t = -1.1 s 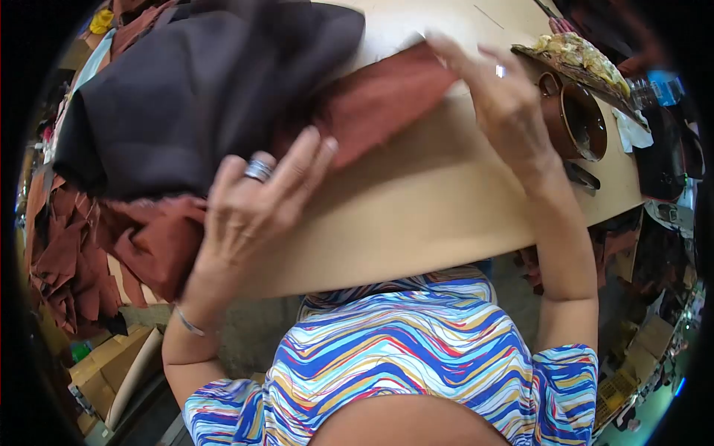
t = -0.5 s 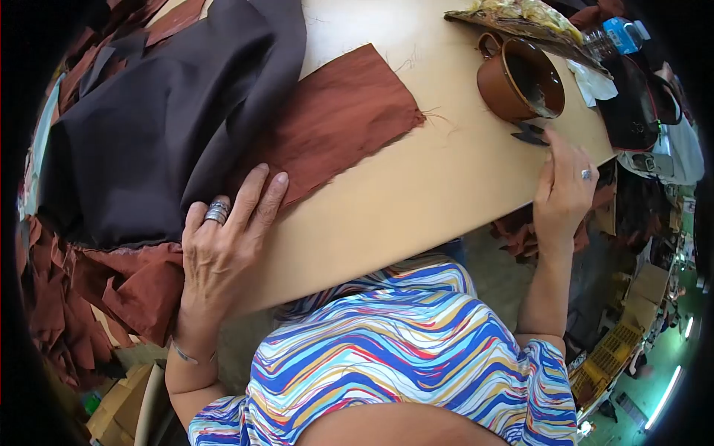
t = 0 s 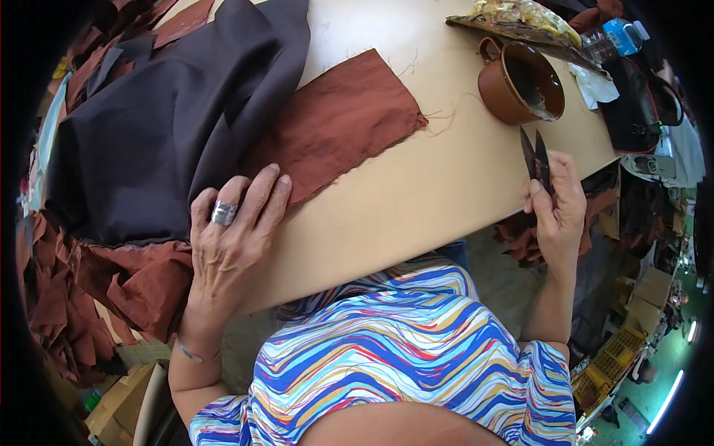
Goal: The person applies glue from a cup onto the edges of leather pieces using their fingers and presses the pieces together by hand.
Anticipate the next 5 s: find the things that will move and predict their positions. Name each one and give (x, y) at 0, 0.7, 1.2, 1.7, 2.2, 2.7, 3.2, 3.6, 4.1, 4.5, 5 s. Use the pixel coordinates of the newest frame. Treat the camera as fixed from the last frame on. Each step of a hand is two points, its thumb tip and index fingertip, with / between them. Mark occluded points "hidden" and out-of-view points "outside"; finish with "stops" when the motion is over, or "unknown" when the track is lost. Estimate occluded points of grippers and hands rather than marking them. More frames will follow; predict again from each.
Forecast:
black thread snips: (539, 164) (450, 127) (464, 135) (438, 120) (444, 133) (474, 127) (568, 116) (571, 125) stops
rust-brown garment with dark lining: (229, 151) (231, 148) (229, 147) (229, 148) (229, 148) (232, 143) (189, 148) (189, 140) (185, 142) (200, 139) (204, 138)
left hand: (254, 216)/(282, 176) (264, 203)/(279, 172) (264, 202)/(277, 173) (265, 194)/(276, 173) (264, 192)/(274, 171) (269, 193)/(278, 171) (278, 202)/(297, 159) (285, 190)/(301, 143) (278, 203)/(291, 151) (285, 208)/(294, 167) (287, 207)/(291, 174)
right hand: (534, 181)/(529, 146) (457, 149)/(453, 105) (473, 154)/(468, 115) (454, 142)/(445, 104) (460, 155)/(448, 113) (482, 149)/(482, 108) (565, 129)/(586, 98) (444, 143)/(429, 90) (397, 84)/(353, 42) (534, 115)/(543, 61) (515, 126)/(531, 92)

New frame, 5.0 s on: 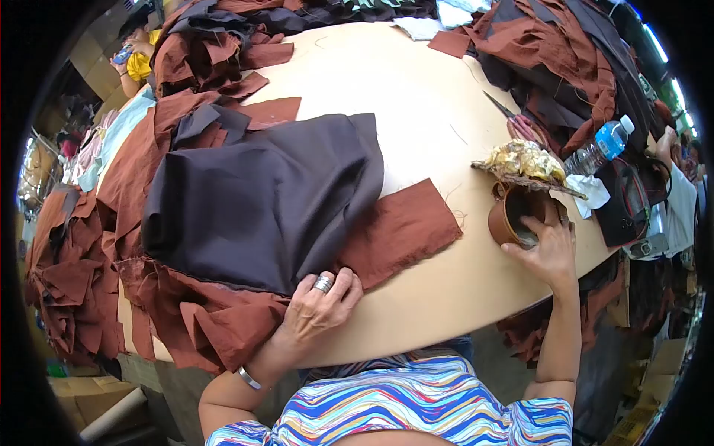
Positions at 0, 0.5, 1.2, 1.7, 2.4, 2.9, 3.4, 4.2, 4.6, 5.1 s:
rust-brown garment with dark lining: (292, 232) (295, 237) (302, 242) (301, 243) (309, 243) (311, 243) (300, 247) (297, 253) (301, 256) (299, 265)
left hand: (344, 296)/(352, 275) (346, 298)/(364, 271) (341, 299)/(362, 272) (337, 299)/(356, 273) (342, 299)/(358, 273) (339, 300)/(363, 271) (342, 303)/(354, 274) (328, 305)/(341, 286) (326, 310)/(343, 288) (325, 326)/(328, 315)
right hand: (510, 250)/(526, 220) (528, 267)/(538, 247) (469, 260)/(460, 227) (469, 255)/(456, 225) (530, 258)/(528, 229) (525, 252)/(535, 223) (465, 289)/(441, 262) (438, 278)/(425, 248) (416, 294)/(402, 267) (397, 306)/(379, 275)

